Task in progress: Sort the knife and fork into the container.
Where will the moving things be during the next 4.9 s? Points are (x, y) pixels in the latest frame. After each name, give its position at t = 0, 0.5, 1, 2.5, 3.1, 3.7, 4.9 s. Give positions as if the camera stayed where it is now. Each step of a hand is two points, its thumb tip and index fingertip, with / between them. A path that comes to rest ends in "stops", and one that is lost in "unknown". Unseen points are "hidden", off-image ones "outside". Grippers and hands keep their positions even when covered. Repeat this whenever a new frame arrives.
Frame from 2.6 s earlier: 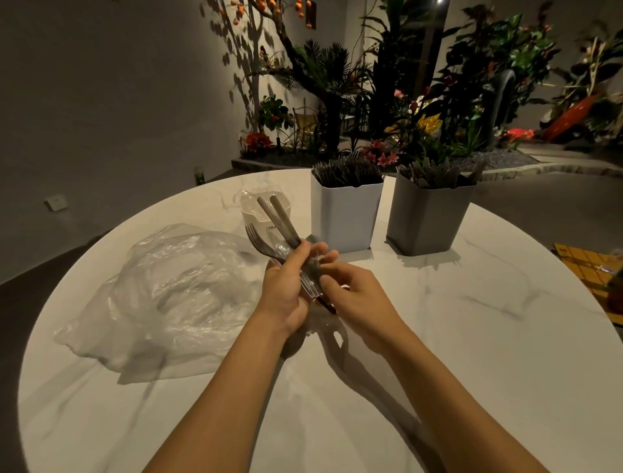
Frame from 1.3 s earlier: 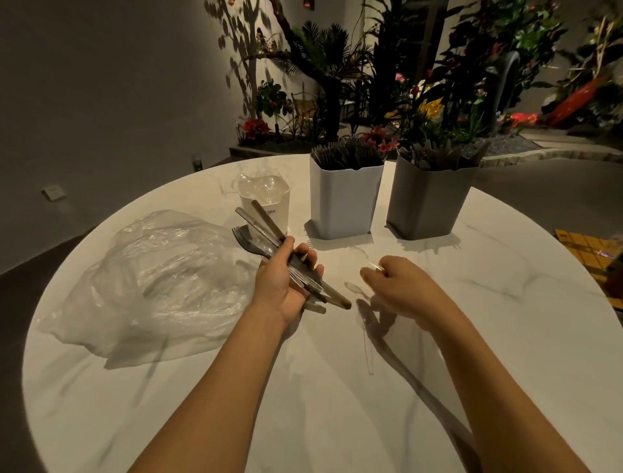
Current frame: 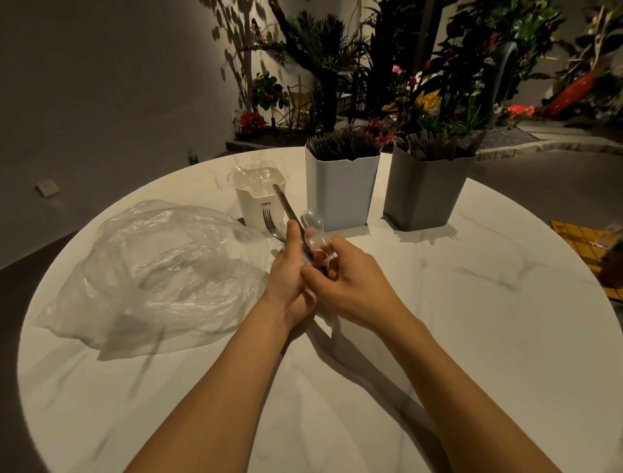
bunch of clear plastic spoons: (317, 239) (315, 255) (335, 241) (358, 236) (331, 245) (355, 234) (337, 244)
dark plastic fork: (287, 244) (295, 245) (308, 264) (308, 270) stops
bunch of dark plastic knives: (304, 239) (305, 238) (310, 255) (314, 268) (320, 269) (317, 267) (328, 270)
left hand: (299, 221)/(323, 230) (316, 230)/(332, 236) (314, 246)/(325, 241) (321, 244)/(325, 254) (324, 239)/(336, 249) (305, 244)/(326, 246) (315, 253)/(336, 244)
right hand: (298, 263)/(309, 254) (310, 267)/(309, 262) (332, 258)/(329, 271) (353, 245)/(339, 256) (309, 268)/(313, 267) (344, 248)/(336, 265) (332, 249)/(329, 268)

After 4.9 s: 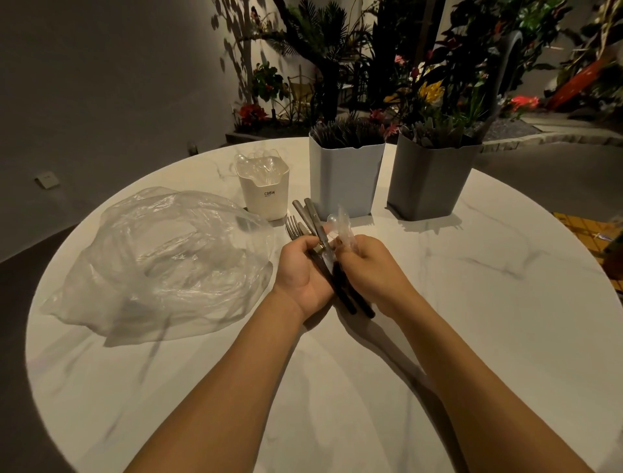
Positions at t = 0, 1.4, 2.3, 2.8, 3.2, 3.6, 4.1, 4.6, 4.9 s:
bunch of clear plastic spoons: (343, 232) (351, 251) (354, 229) (376, 221) (364, 230) (370, 221) (336, 246) (323, 246) (345, 231)
dark plastic fork: (315, 259) (312, 260) (317, 263) (317, 263) (317, 265) (311, 260) (317, 259) (310, 256) (301, 253)
bunch of dark plastic knives: (333, 258) (331, 260) (331, 256) (330, 261) (332, 265) (332, 264) (330, 264) (318, 260) (307, 244)
left hand: (320, 241)/(341, 233) (326, 249)/(341, 236) (323, 236)/(337, 238) (325, 236)/(339, 240) (320, 236)/(337, 237) (315, 239)/(330, 236) (324, 239)/(351, 235) (319, 232)/(333, 231) (310, 229)/(318, 229)
right hand: (337, 237)/(334, 256) (339, 273)/(345, 269) (342, 253)/(344, 267) (343, 236)/(349, 257) (351, 254)/(343, 267) (356, 230)/(355, 241) (325, 256)/(329, 251) (316, 250)/(330, 236) (337, 241)/(346, 257)

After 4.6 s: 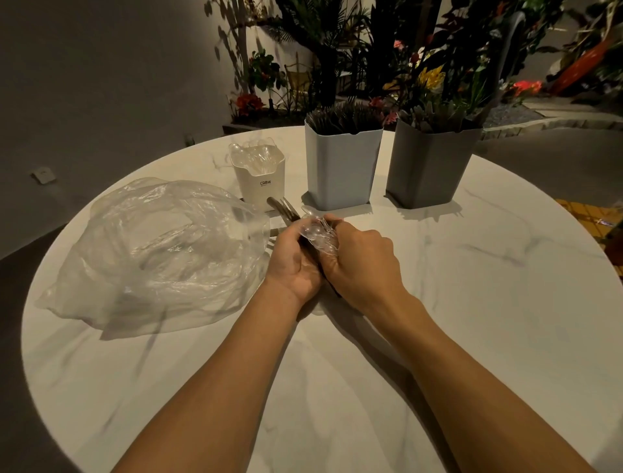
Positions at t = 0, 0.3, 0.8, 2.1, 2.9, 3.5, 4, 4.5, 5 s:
bunch of clear plastic spoons: (320, 235) (343, 220) (414, 191) (347, 231) (259, 126) (253, 136) (261, 146) (252, 150) (249, 148)
dark plastic fork: (308, 246) (298, 243) (308, 248) (314, 241) (225, 106) (229, 136) (230, 138) (228, 131) (222, 132)
bunch of dark plastic knives: (315, 250) (304, 234) (321, 254) (326, 247) (231, 116) (231, 143) (232, 147) (230, 138) (226, 138)
left hand: (317, 221)/(330, 220) (306, 218)/(314, 218) (318, 223)/(327, 220) (338, 199)/(346, 220) (266, 89)/(259, 102) (264, 125)/(259, 124) (259, 132)/(251, 128) (251, 128)/(241, 125) (241, 125)/(238, 127)
right hand: (312, 239)/(328, 226) (335, 230)/(343, 246) (378, 206)/(371, 216) (343, 243)/(339, 245) (253, 125)/(254, 131) (249, 149)/(262, 156) (242, 152)/(265, 141) (250, 161)/(271, 171) (269, 166)/(271, 157)

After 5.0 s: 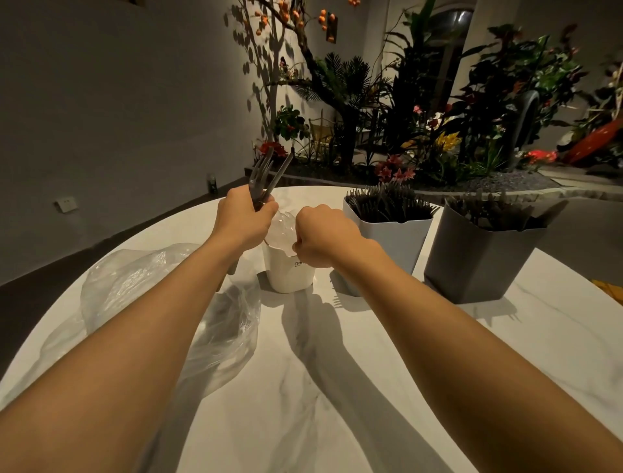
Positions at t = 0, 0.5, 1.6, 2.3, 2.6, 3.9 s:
bunch of clear plastic spoons: (283, 229) (292, 219) (282, 231) stops
dark plastic fork: (254, 205) (261, 215) (248, 204) (312, 228) (367, 225) hidden
bunch of dark plastic knives: (257, 211) (263, 221) (250, 214) (309, 231) (343, 244) (361, 236)
left hand: (275, 199)/(271, 199) (283, 215)/(278, 210) (270, 194)/(267, 198) (307, 195)/(329, 199) (334, 216)/(353, 213) (358, 215)/(367, 206)
right hand: (301, 245)/(305, 236) (301, 201)/(304, 211) (304, 219)/(303, 208) (323, 235)/(327, 224) (365, 240)/(351, 224) (415, 238)/(401, 188)

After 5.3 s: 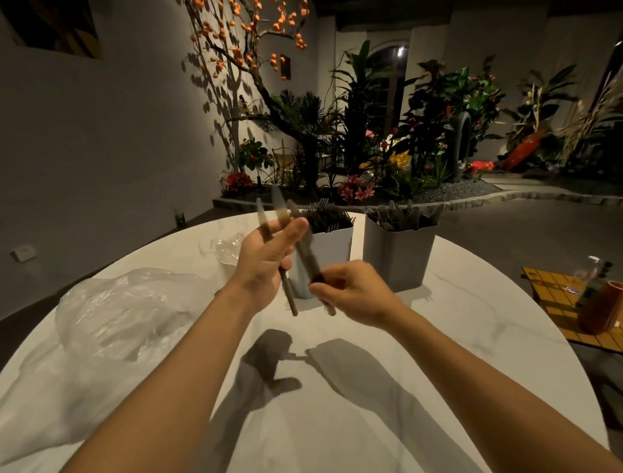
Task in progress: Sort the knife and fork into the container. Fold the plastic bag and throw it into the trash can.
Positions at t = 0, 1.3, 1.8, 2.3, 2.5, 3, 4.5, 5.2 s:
clear plastic bag: (107, 341) (107, 341) (107, 341) (107, 341) (107, 341) (107, 341) (208, 392) (198, 411)
bunch of dark plastic knives: (300, 250) (462, 170) (422, 201) (414, 210) hidden hidden hidden hidden
left hand: (307, 221)/(298, 225) (399, 199)/(378, 184) (408, 227)/(389, 192) (400, 218)/(390, 192) (365, 205)/(370, 205) (175, 270)/(173, 276) (194, 386)/(182, 348) (195, 407)/(205, 360)
right hand: (311, 284)/(311, 291) (432, 191)/(433, 195) (410, 217)/(419, 215) (430, 206)/(427, 187) (398, 200)/(391, 192) (209, 337)/(182, 334) (292, 355)/(271, 343) (278, 367)/(257, 360)

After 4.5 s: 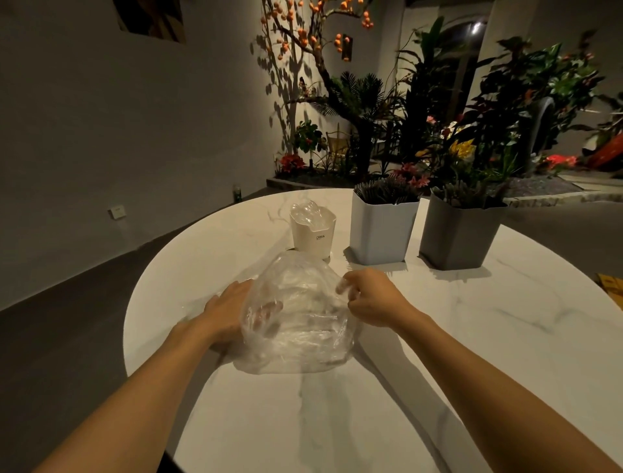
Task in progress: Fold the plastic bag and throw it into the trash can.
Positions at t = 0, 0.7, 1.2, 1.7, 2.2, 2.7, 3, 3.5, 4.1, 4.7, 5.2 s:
clear plastic bag: (295, 314) (292, 320) (289, 318) (301, 323) (310, 339) (317, 303) (327, 270) (334, 290) (346, 301) (359, 318) (367, 339)
left hand: (276, 315)/(264, 288) (280, 328)/(284, 297) (288, 347)/(293, 292) (303, 320)/(296, 298) (309, 334)/(302, 287) (293, 303)/(237, 261) (306, 284)/(300, 271) (297, 289)/(295, 284) (279, 301)/(296, 289) (285, 271)/(308, 306) (284, 315)/(315, 298)
right hand: (356, 304)/(337, 293) (347, 309)/(328, 303) (358, 337)/(327, 282) (341, 371)/(320, 364) (354, 282)/(355, 277) (363, 289)/(357, 286) (375, 275)/(366, 261) (388, 287)/(379, 272) (417, 297)/(405, 289) (426, 302)/(419, 300) (448, 321)/(415, 299)

